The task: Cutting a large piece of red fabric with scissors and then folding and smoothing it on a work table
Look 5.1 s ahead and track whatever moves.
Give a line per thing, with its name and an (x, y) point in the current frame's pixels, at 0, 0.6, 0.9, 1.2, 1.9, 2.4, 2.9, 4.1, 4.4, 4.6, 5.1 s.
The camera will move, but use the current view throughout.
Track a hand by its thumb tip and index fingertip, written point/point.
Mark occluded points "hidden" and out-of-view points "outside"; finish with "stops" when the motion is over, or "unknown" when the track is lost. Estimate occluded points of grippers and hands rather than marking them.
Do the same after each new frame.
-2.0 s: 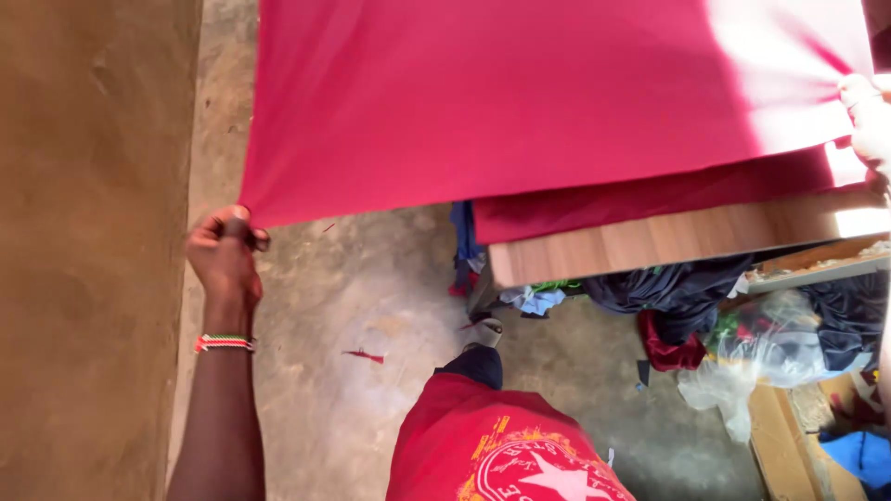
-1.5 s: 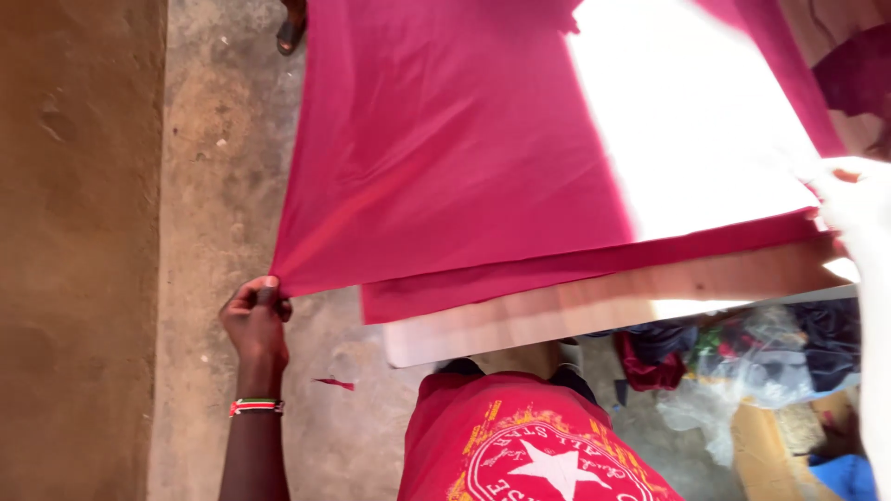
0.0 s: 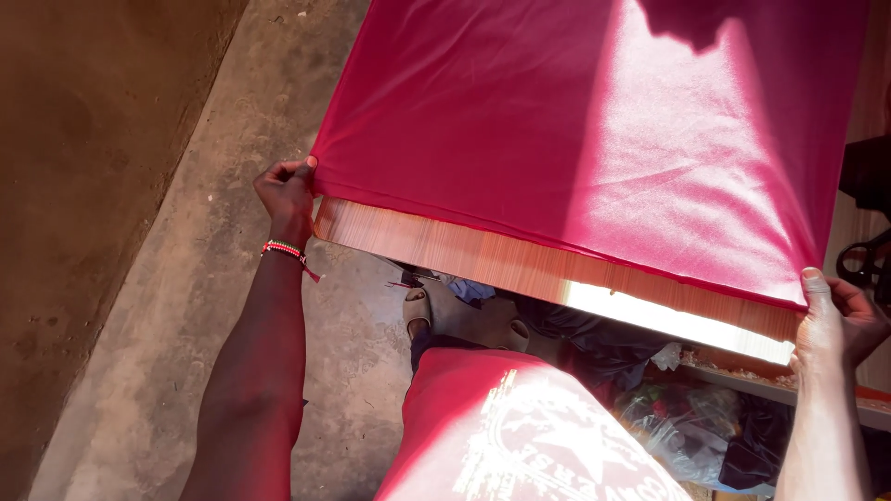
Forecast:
large red fabric: (592, 118) (568, 125) (568, 127) (577, 120) (573, 119) (579, 141) (585, 136) (581, 145) (580, 140) (579, 139) (591, 132)
left hand: (312, 157)/(309, 168) (310, 162)/(304, 177) (311, 164)/(303, 179) (311, 164)/(306, 179) (312, 168)/(305, 179) (303, 179)/(303, 180) stops
right hand: (809, 265)/(820, 275) (810, 266)/(819, 273) (809, 263)/(816, 273) (811, 266)/(819, 273) (814, 269)/(821, 274) (823, 242)/(843, 252) (795, 222)/(825, 214) (816, 284)/(820, 298) (820, 289)/(822, 297) (819, 294)/(821, 299) (829, 294)/(827, 297)

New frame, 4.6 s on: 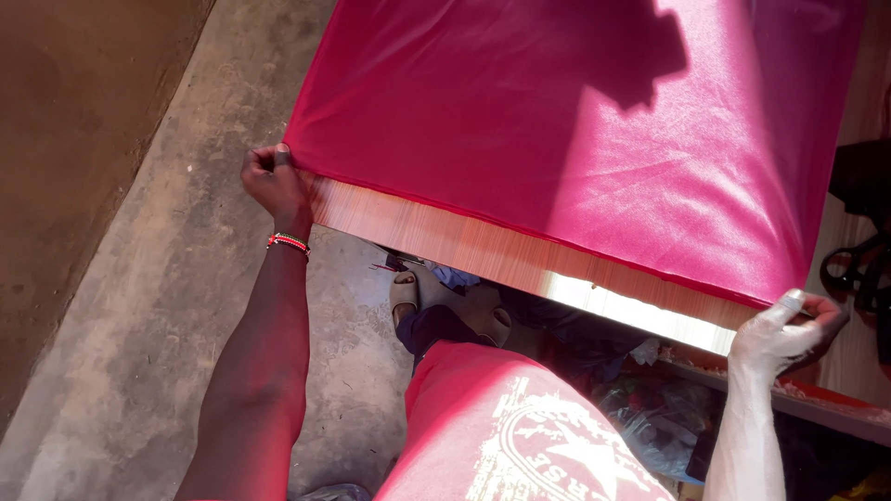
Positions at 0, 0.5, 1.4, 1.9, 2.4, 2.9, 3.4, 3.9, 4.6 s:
large red fabric: (574, 125) (586, 119) (575, 111) (525, 80) stops
left hand: (278, 149)/(280, 153) (280, 152)/(283, 155) (282, 159)/(283, 162) (274, 109)/(264, 99) (352, 48)/(363, 24) (356, 50)/(346, 27) (327, 115)/(323, 124) (338, 106)/(333, 108) (338, 88)/(341, 99)
right hand: (803, 298)/(804, 303) (813, 298)/(810, 301) (568, 137)/(598, 115) (331, 94)/(344, 48) (356, 96)/(364, 65) (354, 93)/(356, 53) (357, 82)/(359, 43) (385, 77)/(416, 81) (358, 87)/(361, 47)

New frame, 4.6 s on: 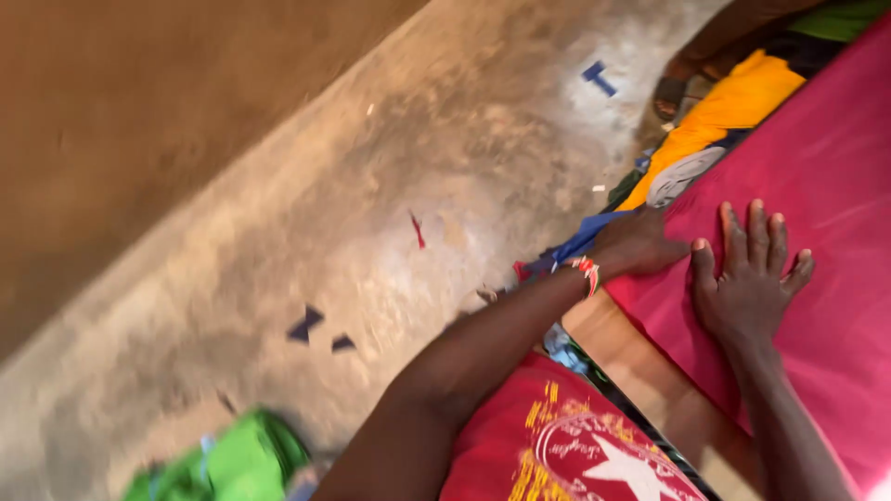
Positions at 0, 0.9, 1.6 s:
left hand: (695, 248)/(657, 230) (752, 232)/(766, 177) (753, 269)/(770, 201)
right hand: (702, 245)/(729, 208) (716, 259)/(735, 234) outside

